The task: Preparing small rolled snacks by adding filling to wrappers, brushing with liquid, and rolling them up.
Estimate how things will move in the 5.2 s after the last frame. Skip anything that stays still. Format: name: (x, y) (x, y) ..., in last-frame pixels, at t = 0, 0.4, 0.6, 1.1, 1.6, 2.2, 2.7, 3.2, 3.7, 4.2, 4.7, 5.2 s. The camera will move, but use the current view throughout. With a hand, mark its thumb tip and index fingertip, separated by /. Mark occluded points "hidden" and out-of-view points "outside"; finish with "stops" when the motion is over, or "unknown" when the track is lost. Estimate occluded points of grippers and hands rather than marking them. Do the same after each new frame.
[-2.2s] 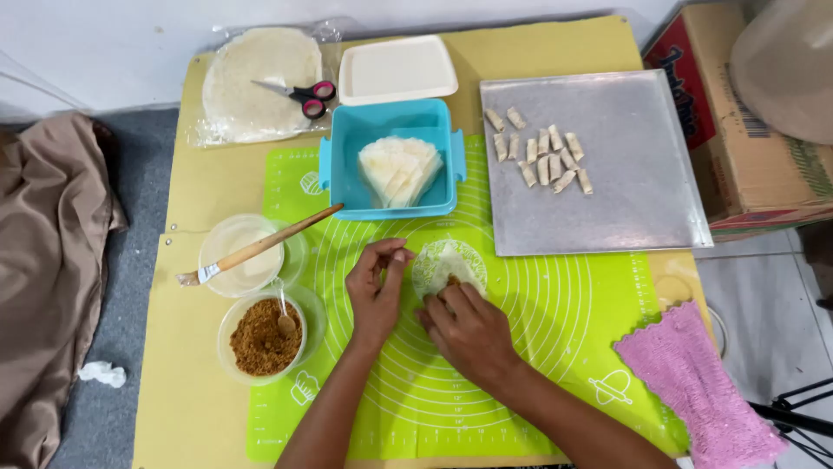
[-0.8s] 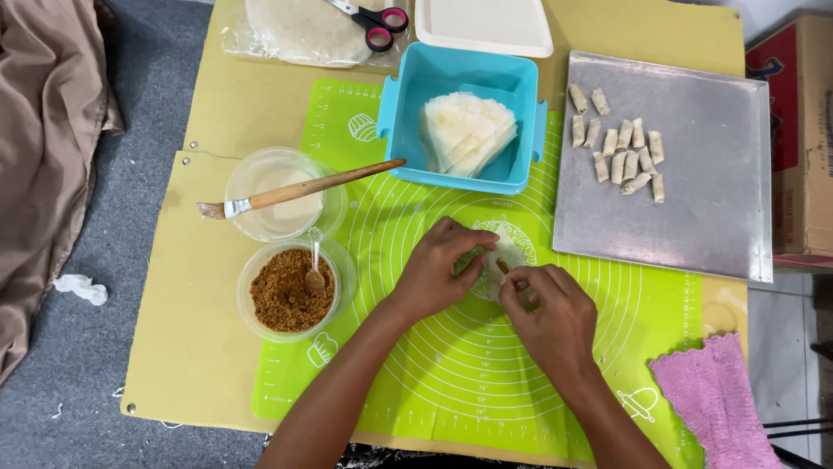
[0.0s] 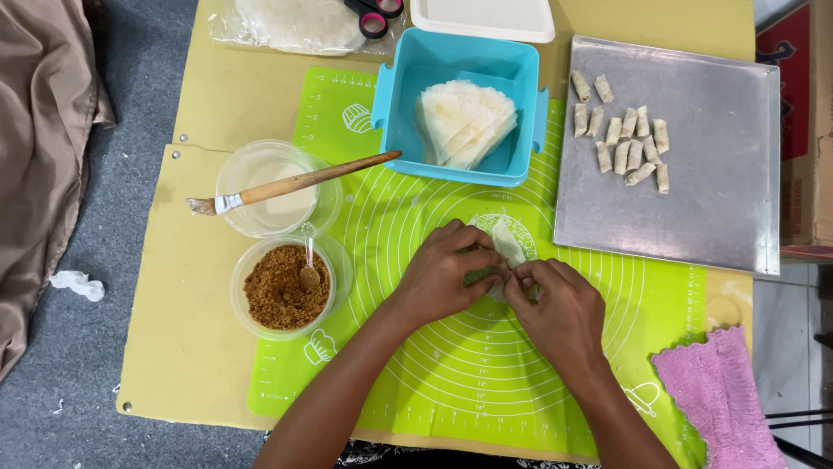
left hand: (497, 277)/(500, 265) (499, 274)/(501, 268) (500, 274)/(497, 275) (505, 278)/(492, 280) (505, 280)/(490, 279) (503, 280)/(497, 270) (494, 290)/(489, 289) (496, 290)/(489, 293) (496, 297)/(504, 290) (489, 311)/(504, 287) (490, 321)/(504, 291) (496, 303)/(499, 295)
right hand: (513, 277)/(520, 282) (545, 272)/(558, 270) (524, 291)/(545, 295) (523, 286)/(527, 276) (518, 287)/(523, 281) (510, 296)/(511, 283) (528, 273)/(514, 259) (525, 273)/(511, 260) (521, 269)/(516, 255) (517, 271)/(511, 259) (513, 275)/(506, 259) (518, 307)/(516, 298)

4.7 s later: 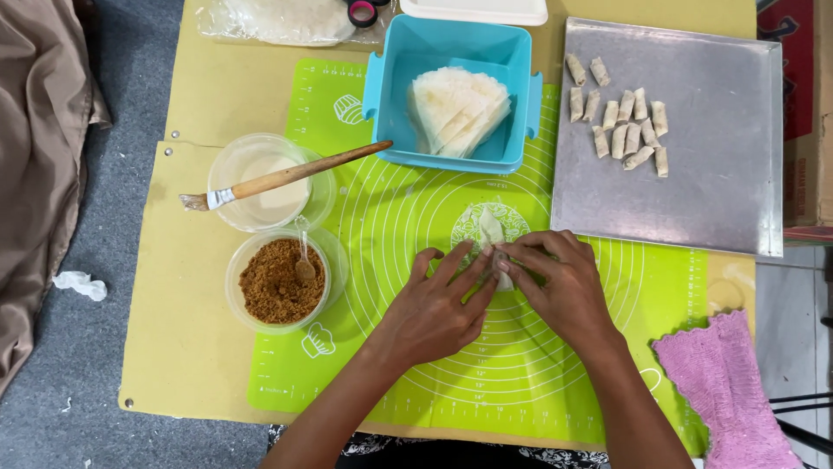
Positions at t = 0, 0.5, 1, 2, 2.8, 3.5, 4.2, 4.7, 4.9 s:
left hand: (484, 310)/(498, 279) (491, 292)/(494, 284) (489, 276)/(489, 274) (485, 283)/(486, 277) (487, 277)/(481, 278) (485, 272)/(491, 271) (484, 269)/(486, 273) stops
right hand: (508, 264)/(500, 247) (513, 296)/(510, 287) (515, 277)/(511, 275) (505, 272)/(508, 275) (503, 284)/(506, 276) (510, 273)/(512, 269) (506, 272)/(492, 248) (504, 272)/(499, 237) (506, 276)/(502, 265)

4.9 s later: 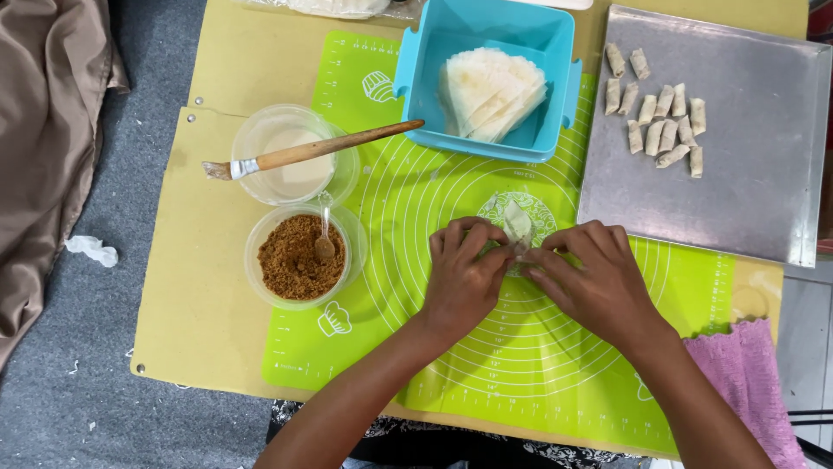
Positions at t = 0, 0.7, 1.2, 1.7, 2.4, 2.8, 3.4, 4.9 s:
left hand: (510, 255)/(509, 259) (508, 253)/(514, 259) (503, 253)/(517, 254) (500, 261)/(499, 250) (510, 247)/(507, 246) (514, 239)/(513, 248) (515, 245)/(505, 247) (508, 240)/(510, 245)
right hand: (533, 267)/(530, 255) (533, 257)/(535, 252) (535, 251)/(538, 259) (536, 252)/(539, 257) (535, 249)/(531, 242) (535, 243)/(534, 242) (533, 243)/(534, 245) (540, 224)/(530, 225)

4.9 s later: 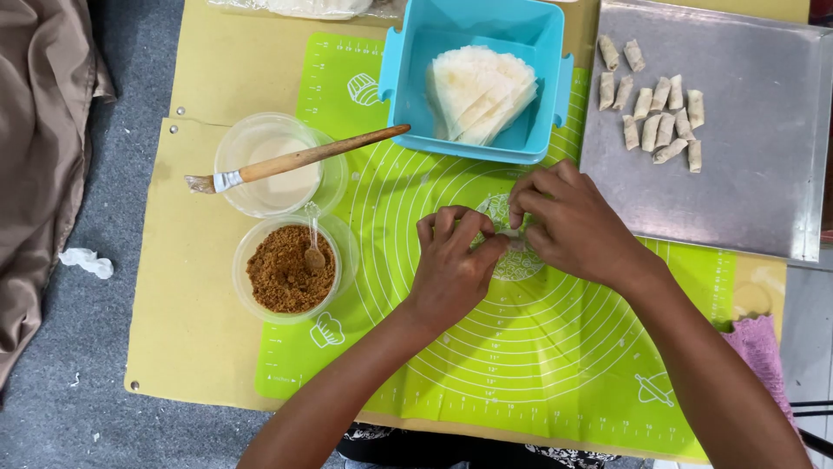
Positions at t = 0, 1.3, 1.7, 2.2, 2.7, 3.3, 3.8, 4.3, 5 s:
thin white pastry wrapper with filling: (510, 234) (508, 230) (507, 230) (503, 224) (502, 212) (507, 213) (498, 223) (556, 214) (641, 136)
left hand: (499, 245)/(502, 249) (500, 242)/(500, 244) (501, 238)/(503, 246) (490, 232)/(497, 231) (481, 232)/(495, 223) (482, 231)/(490, 214) (490, 224)/(486, 227) (543, 259)/(552, 218) (650, 213)/(644, 168)
right hand: (532, 226)/(522, 228) (527, 244)/(519, 240) (527, 234)/(527, 234) (518, 227)/(520, 229) (514, 211)/(513, 206) (522, 219)/(514, 208) (510, 245)/(511, 224) (561, 225)/(567, 207) (655, 163)/(661, 149)

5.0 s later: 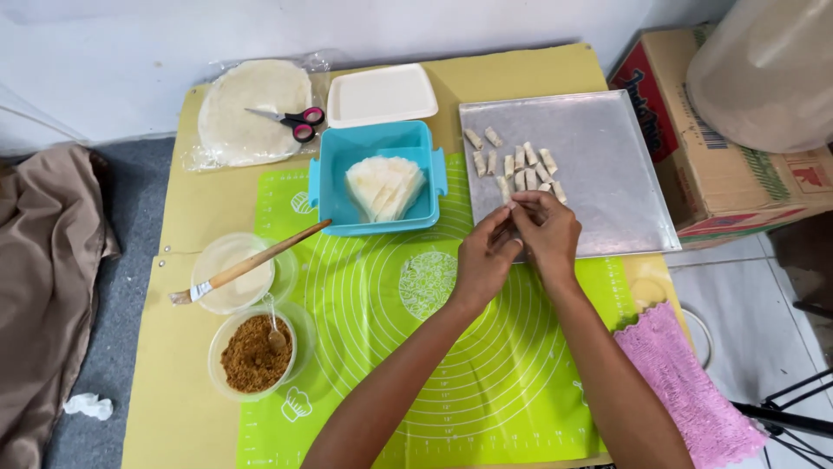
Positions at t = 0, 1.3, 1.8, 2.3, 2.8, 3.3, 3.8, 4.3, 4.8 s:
thin white triangular pastry wrapper: hidden (383, 189) (373, 192) (362, 193) (443, 272) (446, 293) (441, 295) (439, 285) (438, 288)
left hand: (519, 242)/(508, 212) (364, 221)/(366, 217) (378, 241)/(379, 236) (378, 243)/(379, 240) (434, 286)/(417, 254) (431, 307)/(428, 276) (417, 306)/(425, 289) (438, 317)/(436, 309) (433, 317)/(432, 306)
right hand: (514, 206)/(515, 196) (386, 192)/(379, 186) (377, 199)/(363, 186) (359, 171)/(355, 173) (453, 272)/(455, 248) (454, 301)/(447, 288) (452, 299)/(450, 290) (451, 297)/(444, 289) (448, 295)/(440, 287)

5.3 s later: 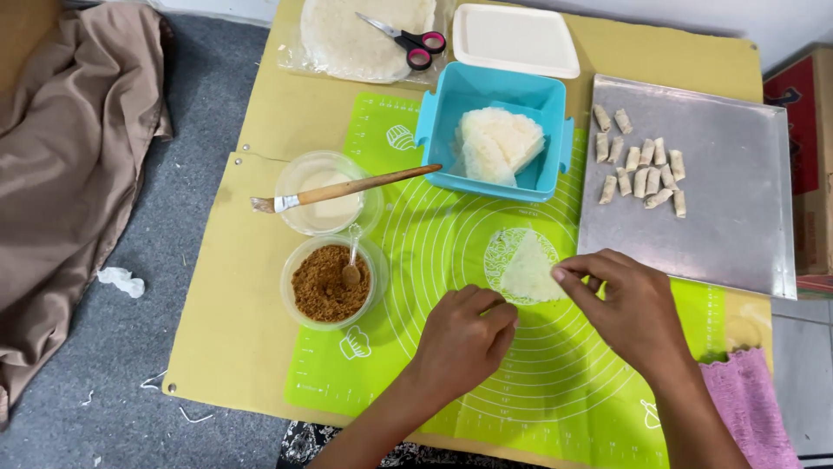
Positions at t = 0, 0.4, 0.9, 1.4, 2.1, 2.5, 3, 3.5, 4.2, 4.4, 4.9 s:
small clear plastic spoon: (351, 262) (351, 262) (353, 265) (353, 265) (354, 268) (379, 254) (520, 247) (558, 268) stops
left hand: (514, 319)/(507, 323) (408, 297)/(435, 291) (366, 299)/(395, 286) (370, 297)/(393, 281) (376, 299)/(398, 284) (424, 300)/(428, 284) (481, 284)/(465, 248) (523, 289)/(529, 254) (523, 282)/(530, 257) stops
right hand: (558, 276)/(560, 275) (375, 243)/(380, 239) (345, 250)/(354, 251) (356, 250)/(364, 249) (362, 245)/(367, 252) (393, 231)/(400, 242) (556, 224)/(555, 230) (592, 257)/(590, 264) (587, 262)/(587, 268) (590, 260)/(588, 265) (597, 255)/(590, 264)

